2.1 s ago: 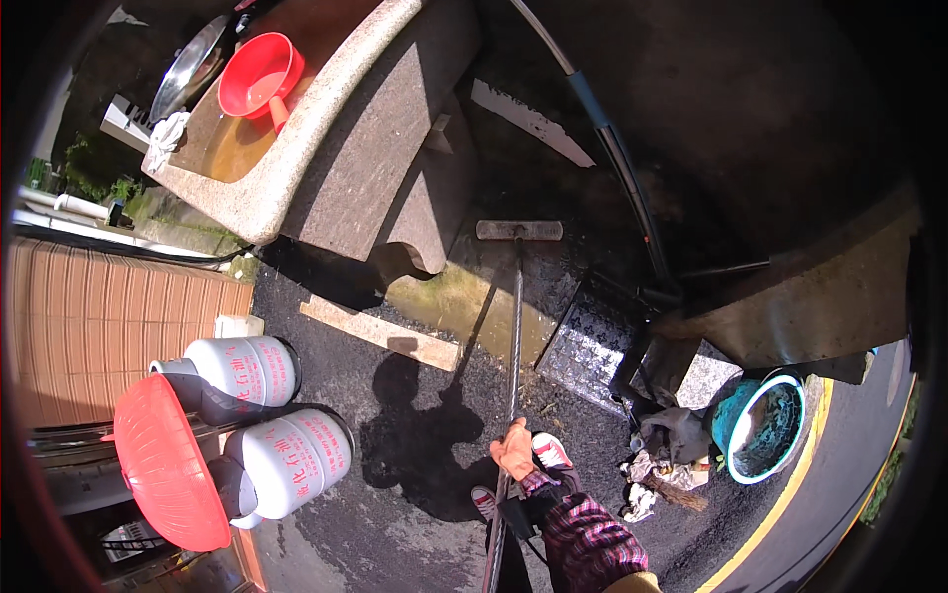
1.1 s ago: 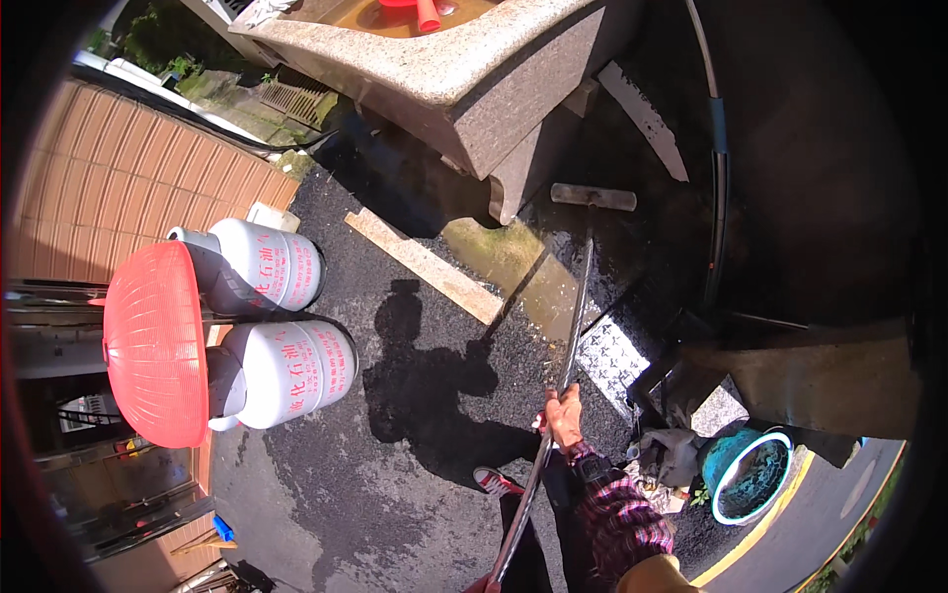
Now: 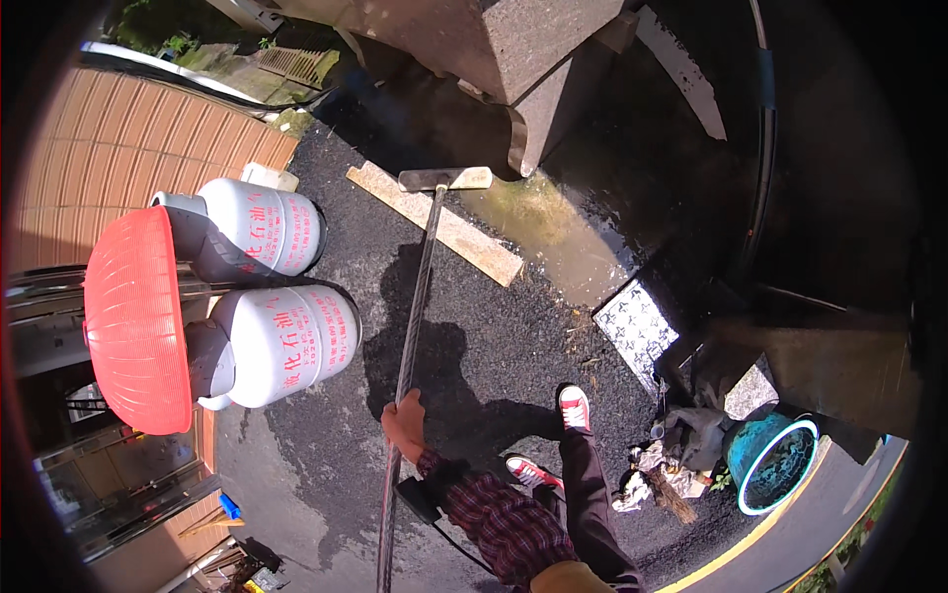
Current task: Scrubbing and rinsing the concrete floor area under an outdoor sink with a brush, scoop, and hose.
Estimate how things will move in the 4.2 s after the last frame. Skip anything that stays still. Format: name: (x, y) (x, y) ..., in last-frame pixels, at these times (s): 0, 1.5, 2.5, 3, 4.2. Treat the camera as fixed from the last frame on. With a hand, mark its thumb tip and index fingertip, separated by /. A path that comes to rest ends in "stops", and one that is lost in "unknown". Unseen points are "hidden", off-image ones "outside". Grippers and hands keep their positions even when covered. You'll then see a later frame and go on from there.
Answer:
long-handled scrub brush: (413, 326) (562, 384) (520, 387) (550, 407) (416, 328)
left hand: outside outside outside outside (269, 582)/(266, 576)
right hand: (392, 406)/(405, 405) (539, 462)/(555, 455) (496, 470)/(515, 463) (518, 493)/(531, 486) (360, 409)/(378, 414)

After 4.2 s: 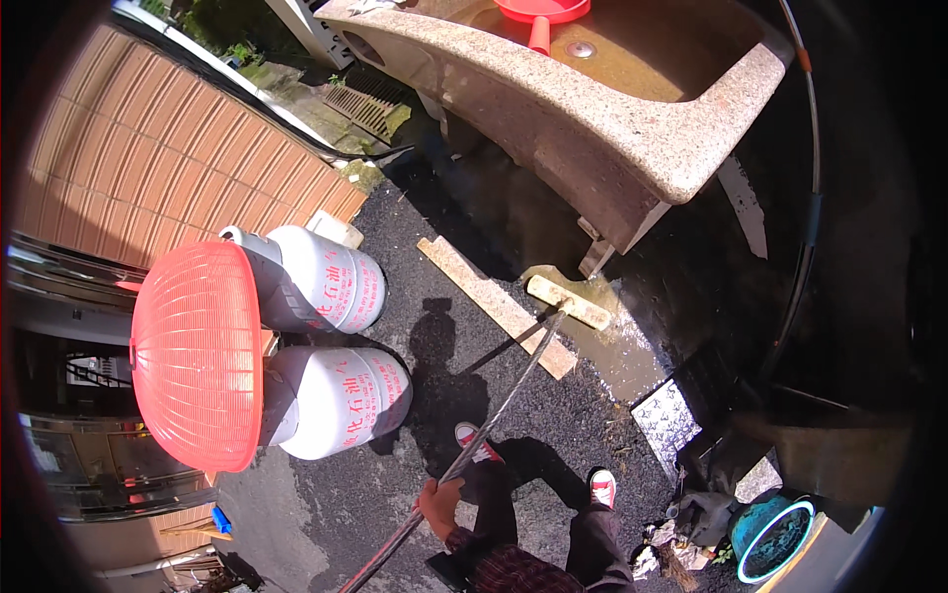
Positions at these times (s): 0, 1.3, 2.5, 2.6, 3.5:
long-handled scrub brush: (493, 415) (430, 335) (443, 292) (448, 332) (489, 460)
left hand: outside (304, 547)/(313, 557) (324, 539)/(327, 556) (311, 570)/(318, 581) (295, 584)/(300, 573)
right hand: (428, 479)/(443, 485) (389, 405)/(403, 408) (408, 360)/(423, 364) (409, 402)/(426, 403) (422, 501)/(430, 507)

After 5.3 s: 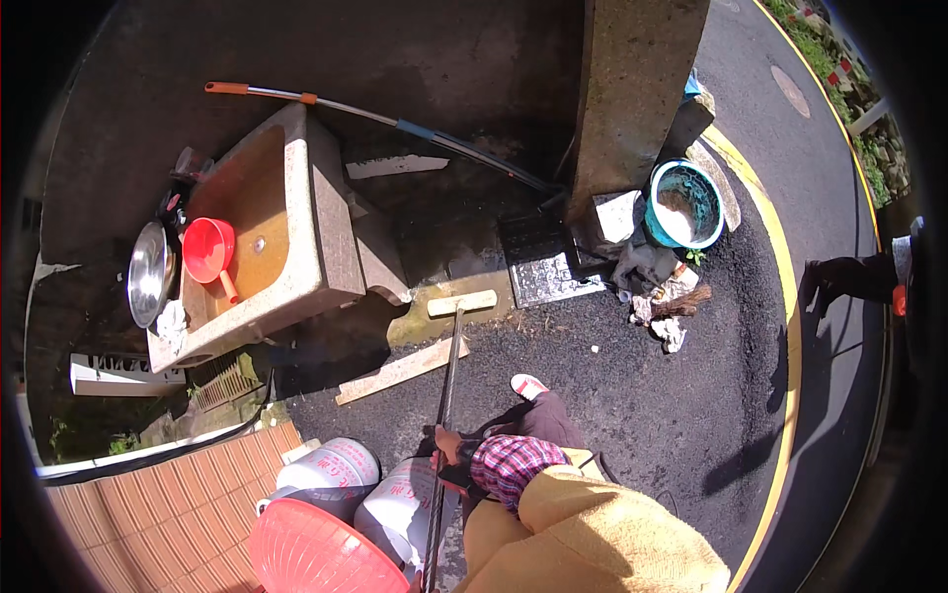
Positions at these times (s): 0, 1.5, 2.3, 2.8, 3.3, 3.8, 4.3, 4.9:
long-handled scrub brush: (447, 393) (450, 363) (391, 442) (404, 430) (443, 401) (400, 441) (421, 445) (464, 420)
left hand: (434, 561)/(429, 554) (470, 555)/(460, 548) (500, 580)/(481, 578) outside outside/(461, 589) outside outside outside
right hand: (425, 432)/(430, 440) (455, 411)/(463, 427) (408, 494)/(415, 492) (416, 475)/(431, 481) (452, 453)/(462, 464) (406, 494)/(420, 502) (426, 494)/(439, 505) (471, 472)/(480, 486)

